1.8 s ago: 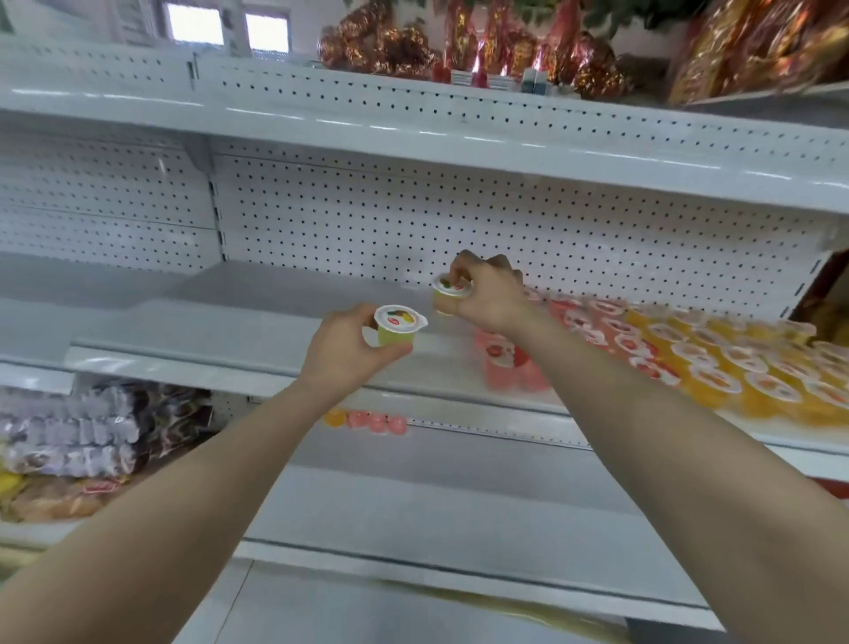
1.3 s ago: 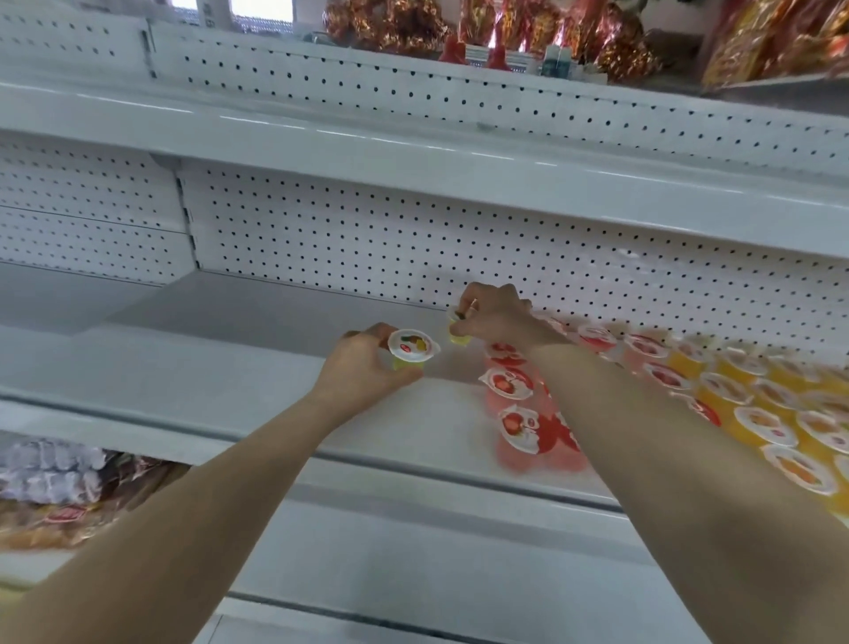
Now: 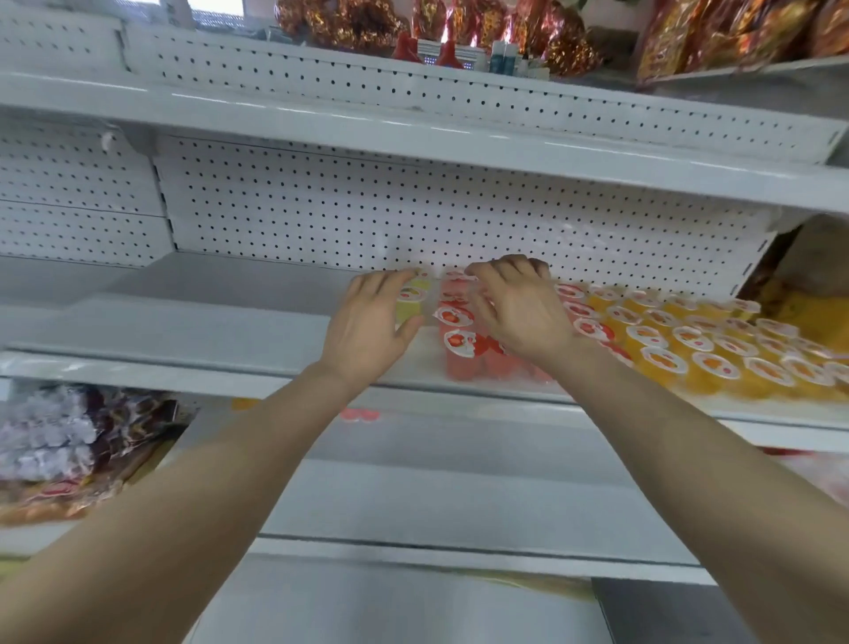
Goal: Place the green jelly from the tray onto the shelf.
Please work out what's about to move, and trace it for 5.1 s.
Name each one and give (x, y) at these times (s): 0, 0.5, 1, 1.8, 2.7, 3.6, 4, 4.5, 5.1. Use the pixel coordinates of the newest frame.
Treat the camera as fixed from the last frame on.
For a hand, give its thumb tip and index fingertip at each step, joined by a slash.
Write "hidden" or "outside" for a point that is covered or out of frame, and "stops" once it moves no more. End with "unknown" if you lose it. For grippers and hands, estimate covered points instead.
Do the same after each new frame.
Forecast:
green jelly cup: hidden hidden hidden hidden outside outside (576, 572) (441, 400) (409, 318)
green jelly cup: hidden hidden hidden hidden outside outside outside (358, 494) (365, 351)
left hand: (417, 317)/(406, 277) (572, 557)/(566, 501) outside outside outside outside outside/(484, 635) (384, 508)/(360, 453) (380, 370)/(351, 328)
right hand: (477, 290)/(477, 277) (642, 554)/(637, 511) outside outside outside outside (577, 621)/(576, 565) (428, 424)/(448, 387) (399, 325)/(417, 314)

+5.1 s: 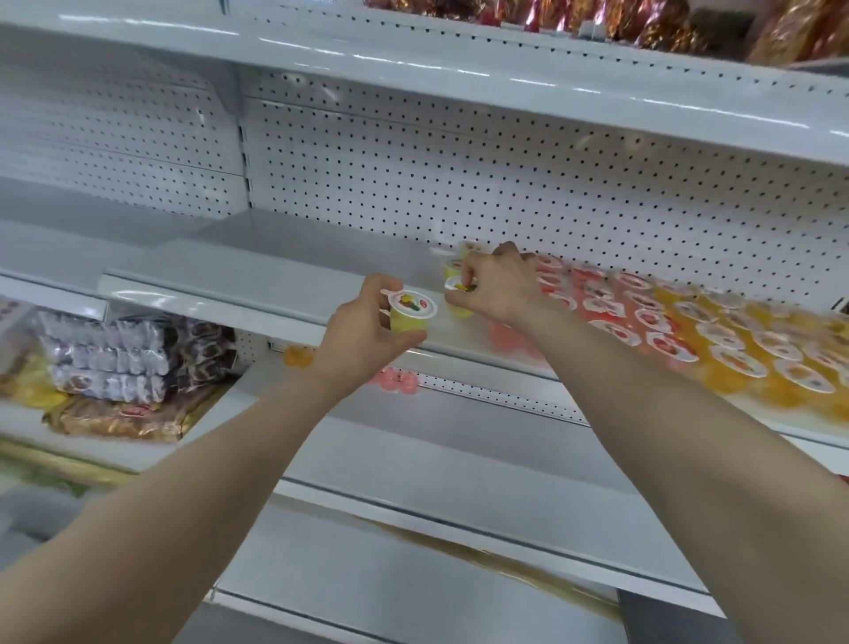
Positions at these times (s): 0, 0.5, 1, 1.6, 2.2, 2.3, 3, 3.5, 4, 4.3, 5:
green jelly cup: (410, 312) (446, 307) stops
left hand: (423, 335)/(399, 290) (461, 328)/(437, 299) (462, 332)/(448, 291) (542, 493)/(546, 443) outside outside outside outside outside outside outside
right hand: (448, 296)/(467, 288) (470, 255)/(473, 276) (507, 259)/(504, 253) (651, 484)/(658, 442) outside outside outside outside outside outside outside

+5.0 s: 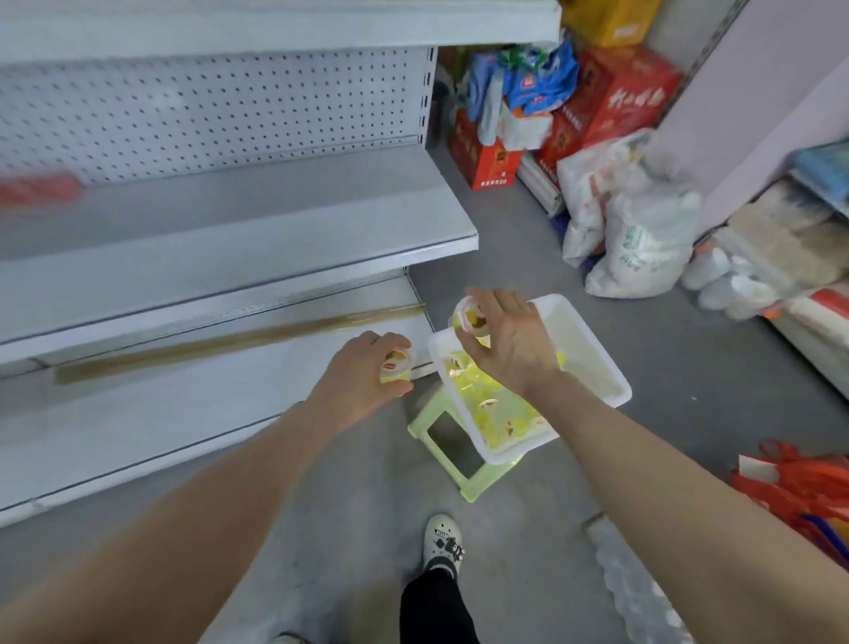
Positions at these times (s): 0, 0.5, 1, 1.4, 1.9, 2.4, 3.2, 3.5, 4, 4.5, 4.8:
green jelly cup: (471, 316) (170, 230) outside outside outside outside outside stops
green jelly cup: (395, 365) (56, 333) outside outside outside outside outside stops
left hand: (411, 386)/(407, 348) (75, 375)/(29, 305) outside outside outside outside outside outside (4, 156)/outside (444, 335)/(447, 300) (505, 379)/(507, 351)
right hand: (463, 330)/(473, 298) (133, 263)/(158, 198) outside outside outside outside outside outside (151, 111)/(155, 67) (513, 313)/(513, 295) (557, 368)/(555, 350)

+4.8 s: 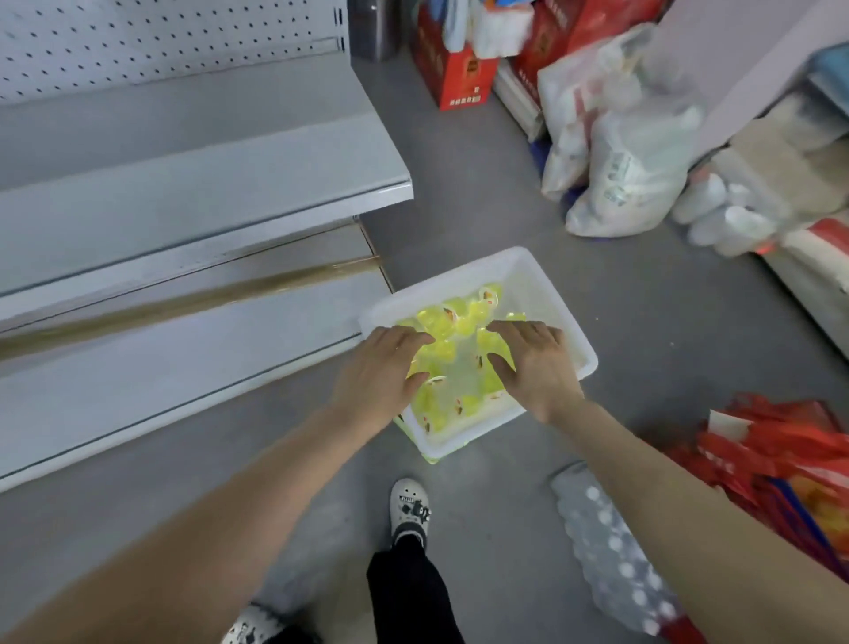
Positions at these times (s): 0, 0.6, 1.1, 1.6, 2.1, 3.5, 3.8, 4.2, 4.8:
green jelly cup: hidden (484, 361) (480, 360) (501, 353) (468, 318) hidden hidden hidden hidden
green jelly cup: hidden hidden (435, 371) (442, 367) (400, 349) hidden hidden hidden hidden
left hand: (423, 379)/(426, 342) (435, 395)/(441, 370) (420, 389)/(432, 379) (436, 387)/(437, 366) (424, 351)/(401, 343) unknown
right hand: (493, 358)/(493, 333) (485, 383)/(488, 358) (480, 380)/(483, 351) (497, 362)/(504, 340) (458, 328)/(465, 306) unknown

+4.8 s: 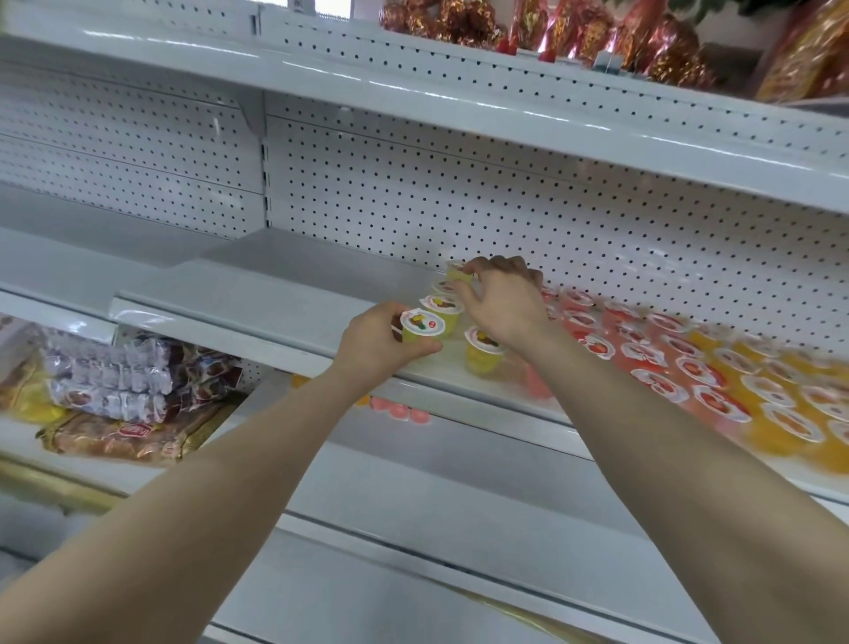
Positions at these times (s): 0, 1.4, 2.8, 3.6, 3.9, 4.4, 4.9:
green jelly cup: hidden hidden outside outside outside (509, 636) (377, 404)
green jelly cup: hidden hidden hidden outside outside outside (200, 494)
left hand: (439, 346)/(414, 322) outside outside outside outside outside/(386, 638) (252, 481)/(225, 436)
right hand: (461, 280)/(468, 269) outside outside outside outside outside (331, 438)/(375, 405)

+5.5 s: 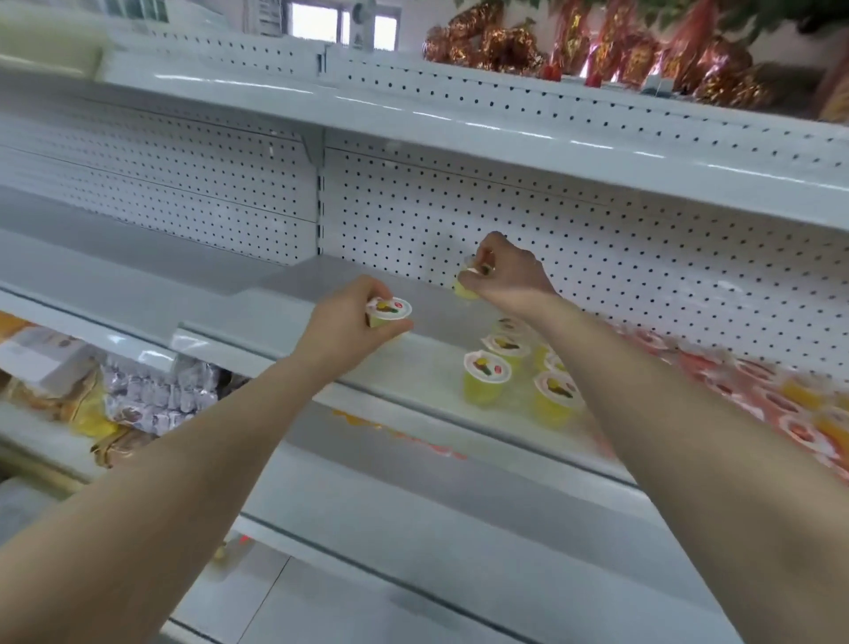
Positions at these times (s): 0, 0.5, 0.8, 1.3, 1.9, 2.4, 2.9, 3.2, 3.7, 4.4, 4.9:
green jelly cup: (470, 281) (473, 306) (475, 304) (477, 302) (477, 302) (477, 302) hidden hidden hidden hidden hidden
green jelly cup: (387, 313) (413, 302) (440, 304) (463, 310) (489, 359) (532, 439) hidden hidden hidden hidden hidden
left hand: (409, 322)/(387, 301) (432, 321)/(415, 298) (456, 324)/(441, 300) (472, 327)/(462, 304) (539, 437)/(539, 386) outside outside outside outside outside outside
right hand: (465, 275)/(478, 265) (467, 303)/(473, 292) (476, 272)/(482, 279) (509, 287)/(510, 275) (620, 445)/(628, 408) outside outside outside outside outside outside

